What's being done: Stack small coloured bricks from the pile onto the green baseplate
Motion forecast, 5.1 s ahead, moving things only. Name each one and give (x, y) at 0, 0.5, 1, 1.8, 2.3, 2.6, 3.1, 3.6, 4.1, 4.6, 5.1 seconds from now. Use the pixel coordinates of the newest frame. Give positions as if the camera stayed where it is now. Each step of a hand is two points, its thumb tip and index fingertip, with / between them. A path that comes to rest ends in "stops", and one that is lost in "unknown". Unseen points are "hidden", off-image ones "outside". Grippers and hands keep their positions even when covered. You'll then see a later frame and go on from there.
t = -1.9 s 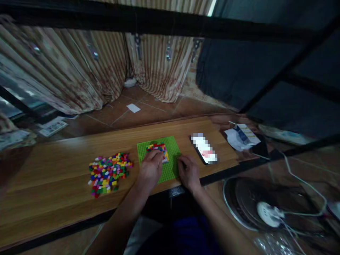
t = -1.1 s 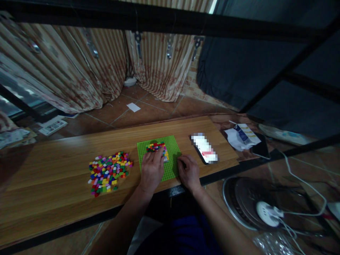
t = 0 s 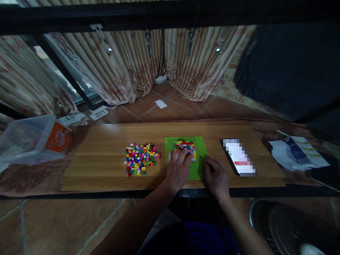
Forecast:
small pale brick: hidden hidden hidden hidden (179, 160) (185, 157) (187, 155) hidden hidden hidden hidden
left hand: (189, 161)/(193, 156) (156, 171)/(158, 164) (146, 173)/(144, 167) (144, 175)/(146, 173) (175, 167)/(180, 160) (184, 160)/(187, 157) (186, 154)/(188, 154) (188, 154)/(191, 152) (187, 159)/(190, 153) (186, 162)/(192, 156) (178, 165)/(184, 157)

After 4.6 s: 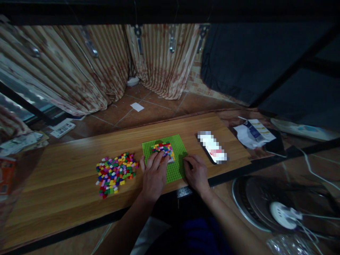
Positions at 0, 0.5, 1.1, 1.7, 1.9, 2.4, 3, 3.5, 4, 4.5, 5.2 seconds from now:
small yellow brick: hidden hidden hidden hidden hidden hidden (151, 188) (153, 185) (146, 183) stops
small dark brick: hidden hidden hidden hidden hidden hidden hidden (169, 180) (164, 154) hidden hidden
left hand: (165, 165)/(170, 158) (158, 171)/(162, 161) (125, 184)/(123, 180) (123, 183)/(125, 182) (120, 181)/(122, 178) (127, 174)/(129, 173) (152, 188)/(151, 184) (154, 187)/(154, 182) (146, 185)/(149, 179) stops
right hand: (186, 161)/(182, 160) (185, 162)/(183, 161) (185, 162)/(183, 162) (185, 162)/(183, 161) (185, 162)/(183, 161) (185, 162)/(183, 160) (152, 190)/(149, 190) (172, 181)/(168, 178) (170, 160)/(164, 155) (164, 159)/(160, 158) (168, 156)/(166, 155)

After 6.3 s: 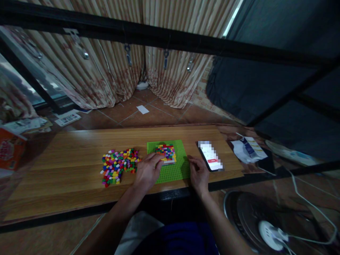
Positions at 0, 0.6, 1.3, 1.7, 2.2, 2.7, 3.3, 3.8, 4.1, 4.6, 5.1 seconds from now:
small green brick: hidden hidden hidden hidden hidden (129, 161) (159, 159) (161, 158) (161, 159) (161, 158) hidden
left hand: (162, 161)/(165, 160) (165, 158)/(166, 160) (165, 162)/(168, 160) (140, 176)/(143, 170) (127, 166)/(126, 165) (130, 162)/(132, 160) (158, 161)/(160, 160) (161, 159)/(162, 160) stops

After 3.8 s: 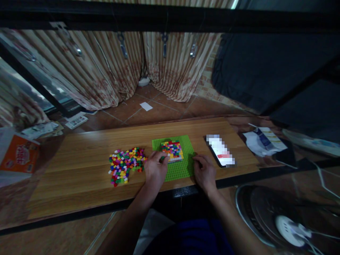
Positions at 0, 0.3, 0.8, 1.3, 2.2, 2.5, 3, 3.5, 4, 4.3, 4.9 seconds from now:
small green brick: (167, 156) (167, 156) (167, 156) hidden hidden hidden (160, 168) (161, 164) (164, 158) hidden hidden
left hand: (167, 157)/(168, 157) (167, 157)/(168, 158) (167, 156)/(168, 157) (167, 158)/(169, 155) (164, 160)/(166, 157) (155, 165)/(156, 167) (162, 167)/(158, 164) (161, 167)/(161, 163) (162, 161)/(164, 158) (165, 158)/(167, 157) (166, 155)/(164, 153)

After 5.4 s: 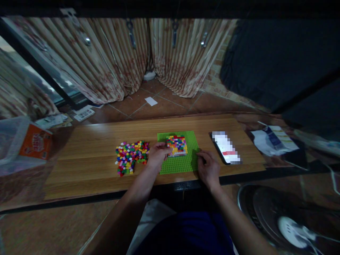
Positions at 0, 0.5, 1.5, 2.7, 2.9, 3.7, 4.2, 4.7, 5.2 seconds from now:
left hand: (173, 149)/(167, 145) (153, 159)/(154, 156) (145, 163)/(148, 162) (150, 160)/(152, 160) (156, 157)/(158, 157) (166, 152)/(168, 143) (167, 151)/(168, 141) (168, 149)/(167, 143) (169, 148)/(168, 145)

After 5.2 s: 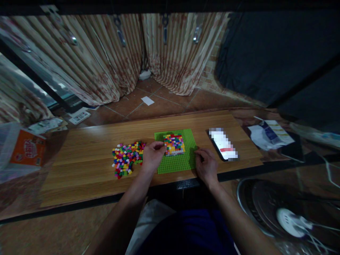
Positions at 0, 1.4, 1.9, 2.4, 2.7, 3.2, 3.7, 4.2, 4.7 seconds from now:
left hand: (166, 147)/(166, 144) (161, 158)/(164, 158) (165, 152)/(167, 152) (165, 152)/(168, 154) (166, 151)/(168, 152) (168, 149)/(165, 149) (168, 150)/(164, 150) (122, 168)/(122, 168) (128, 163)/(116, 154)
right hand: (198, 154)/(193, 153) (199, 154)/(194, 153) (198, 155)/(193, 153) (198, 155)/(194, 153) (199, 155)/(194, 154) (198, 155)/(194, 154) (198, 155)/(194, 153) (200, 155)/(196, 152) (144, 165)/(142, 166)

